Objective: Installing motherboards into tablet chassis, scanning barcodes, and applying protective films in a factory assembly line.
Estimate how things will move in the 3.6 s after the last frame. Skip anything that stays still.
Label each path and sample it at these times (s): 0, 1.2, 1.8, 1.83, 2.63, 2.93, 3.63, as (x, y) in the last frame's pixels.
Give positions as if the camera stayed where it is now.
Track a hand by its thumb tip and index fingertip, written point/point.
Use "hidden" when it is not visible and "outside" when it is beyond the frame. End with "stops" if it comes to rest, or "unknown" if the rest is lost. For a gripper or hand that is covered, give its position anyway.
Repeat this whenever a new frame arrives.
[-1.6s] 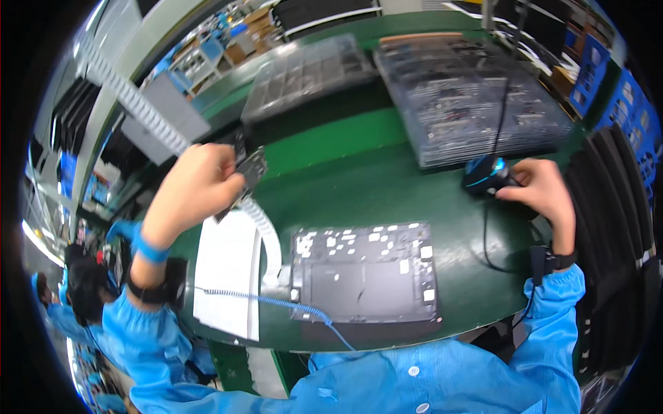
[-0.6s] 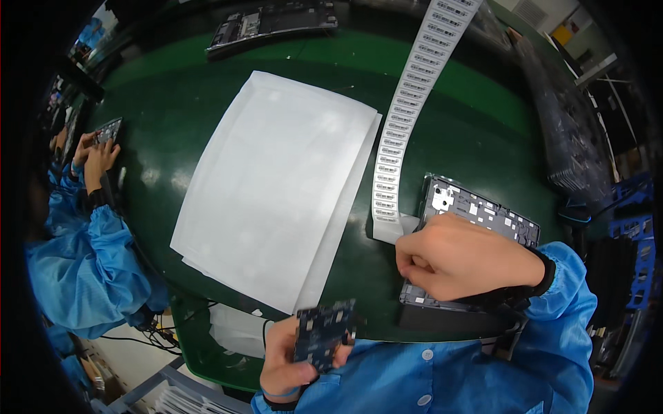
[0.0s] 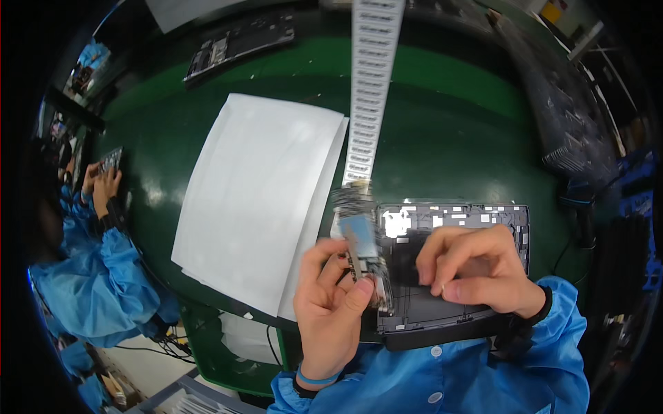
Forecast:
green circuit motherboard: (363, 248) (357, 269) (365, 260) (365, 260) (349, 265) (355, 264) (470, 173)
gray tablet chassis: (452, 267) (452, 267) (452, 267) (452, 267) (452, 267) (452, 267) (464, 169)
black foam pad: (445, 336) (445, 336) (445, 336) (445, 336) (445, 336) (445, 336) (446, 231)
left hand: (371, 287)/(332, 241) (382, 280)/(349, 263) (380, 276)/(354, 254) (381, 276)/(356, 254) (373, 277)/(342, 258) (380, 279)/(354, 251) (300, 268)/(265, 240)
right hand: (439, 292)/(435, 292) (428, 277)/(431, 274) (427, 282)/(429, 280) (427, 282)/(429, 280) (418, 277)/(416, 273) (422, 280)/(420, 276) (470, 248)/(473, 217)

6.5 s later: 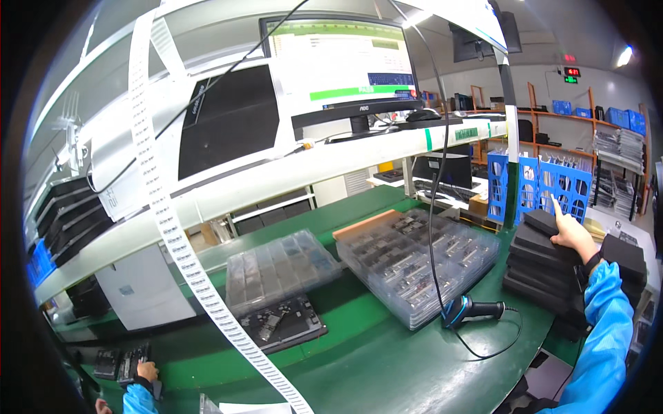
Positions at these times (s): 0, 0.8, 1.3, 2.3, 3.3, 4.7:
gray tablet chassis: hidden outside outside outside (355, 412) (334, 359)
black foam pad: (549, 226) outside (444, 406) stops
black and blue barcode scanner: (466, 309) (466, 309) (466, 309) (466, 309) (406, 392) (422, 354)
small barcode sticker: (553, 199) outside outside outside outside hidden
left hand: (133, 351)/(145, 360) outside outside outside outside (383, 393)/(331, 376)
right hand: (553, 240)/(553, 196) outside outside (482, 300)/(497, 288) (430, 397)/(431, 385) (435, 375)/(422, 363)

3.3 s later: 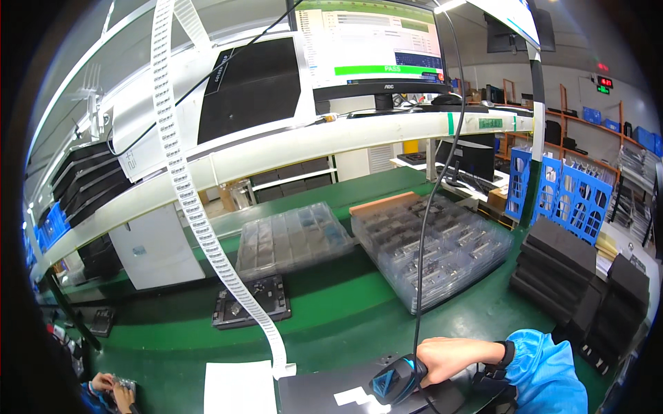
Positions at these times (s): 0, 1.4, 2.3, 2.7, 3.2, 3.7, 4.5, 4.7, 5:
green circuit motherboard: hidden hidden hidden hidden hidden (381, 235) (216, 384) hidden outside
gray tablet chassis: (347, 393) (333, 338) (378, 397) stops
black and blue barcode scanner: (398, 379) (417, 343) (412, 332) (403, 337) (408, 340) (442, 296) (430, 319) stops
left hand: outside (374, 378)/(325, 355) (370, 243)/(361, 241) (426, 218)/(416, 211) (420, 210)/(417, 208) (377, 231)/(369, 231) (201, 367)/(214, 362) unknown
right hand: (421, 388)/(423, 375) (429, 365)/(418, 352) (435, 337)/(437, 333) (424, 341)/(427, 334) (424, 340)/(426, 334) (438, 308)/(452, 297) (440, 331)/(447, 315) (459, 306)/(468, 299) outside/(376, 409)

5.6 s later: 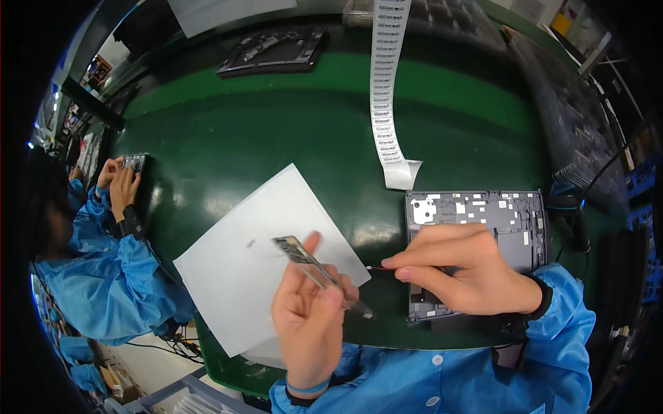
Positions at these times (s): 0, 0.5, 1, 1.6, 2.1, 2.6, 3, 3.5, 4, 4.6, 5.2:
green circuit motherboard: (321, 275) (350, 229) (384, 226) (392, 219) (403, 206) (406, 216) (416, 238) (418, 226) (416, 229) (420, 231) (422, 217)
left hand: (331, 284)/(311, 241) (319, 260)/(322, 245) (344, 261)/(336, 252) (354, 261)/(338, 248) (360, 253)/(346, 248) (369, 258)/(342, 254) (371, 262)/(343, 261) (365, 260)/(343, 251) (353, 258)/(345, 253) (355, 260)/(345, 251) (355, 248)/(345, 240)
right hand: (405, 274)/(396, 265) (431, 261)/(424, 250) (443, 261)/(445, 256) (444, 251)/(444, 251) (436, 256)/(439, 253) (439, 253)/(442, 251) (438, 252)/(442, 250) (437, 254)/(441, 251) (439, 253)/(443, 255) (440, 253)/(444, 257) (434, 260)/(429, 258)

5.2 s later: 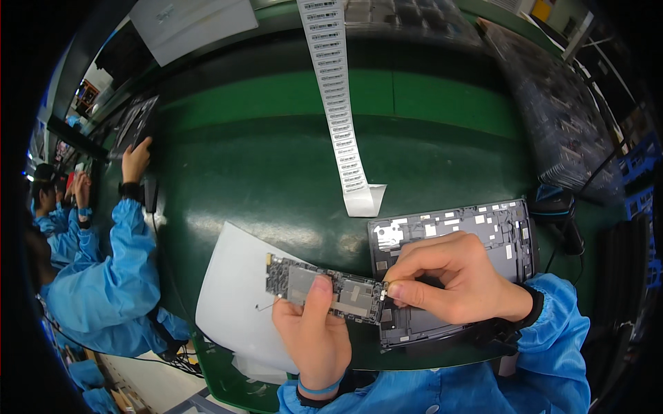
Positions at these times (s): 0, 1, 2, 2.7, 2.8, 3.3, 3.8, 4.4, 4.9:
green circuit motherboard: (325, 290) (292, 326) (457, 180) (442, 25) stops
gray tablet chassis: (453, 272) (453, 272) (442, 176) (443, 41) stops
black foam pad: hidden hidden (451, 252) (456, 80) stops
long barcode label strip: (338, 106) (338, 106) (338, 106) (283, 19) (292, 5) (158, 16) outside outside outside
white protective sheet: (249, 295) (249, 295) (240, 300) (245, 352) (257, 355) stops
left hand: (316, 282)/(308, 273) (324, 287)/(317, 279) (281, 333)/(230, 293) (232, 358)/(223, 344) (231, 356)/(223, 347) (263, 280)/(248, 268) (275, 339)/(271, 335) (234, 368)/(224, 368) (213, 376)/(212, 371)
right hand: (397, 292)/(392, 289) (404, 294)/(392, 286) (431, 238)/(430, 204) (339, 106)/(337, 91) (331, 111)/(333, 97) (248, 266)/(243, 260) (251, 335)/(248, 322) (300, 367)/(309, 363) (304, 397)/(311, 395)

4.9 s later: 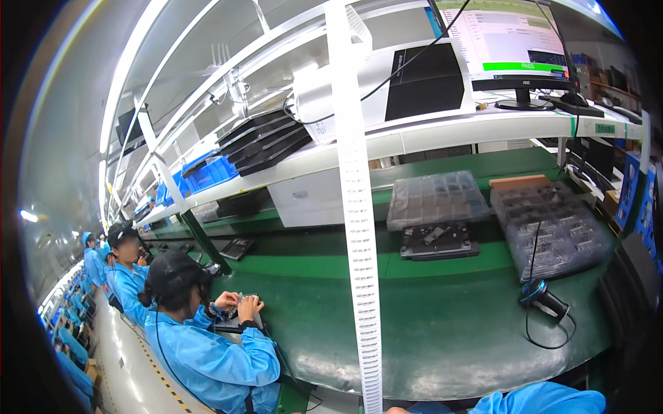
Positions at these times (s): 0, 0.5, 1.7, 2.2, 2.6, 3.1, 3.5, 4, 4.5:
long barcode label strip: (358, 223) (347, 206) (329, 259) (421, 300) (421, 300) (421, 300) (421, 300) (421, 300) hidden
left hand: outside (298, 152)/(304, 139) unknown
right hand: outside outside (431, 370)/(431, 373) (418, 373)/(417, 376) (390, 412)/outside outside outside outside unknown

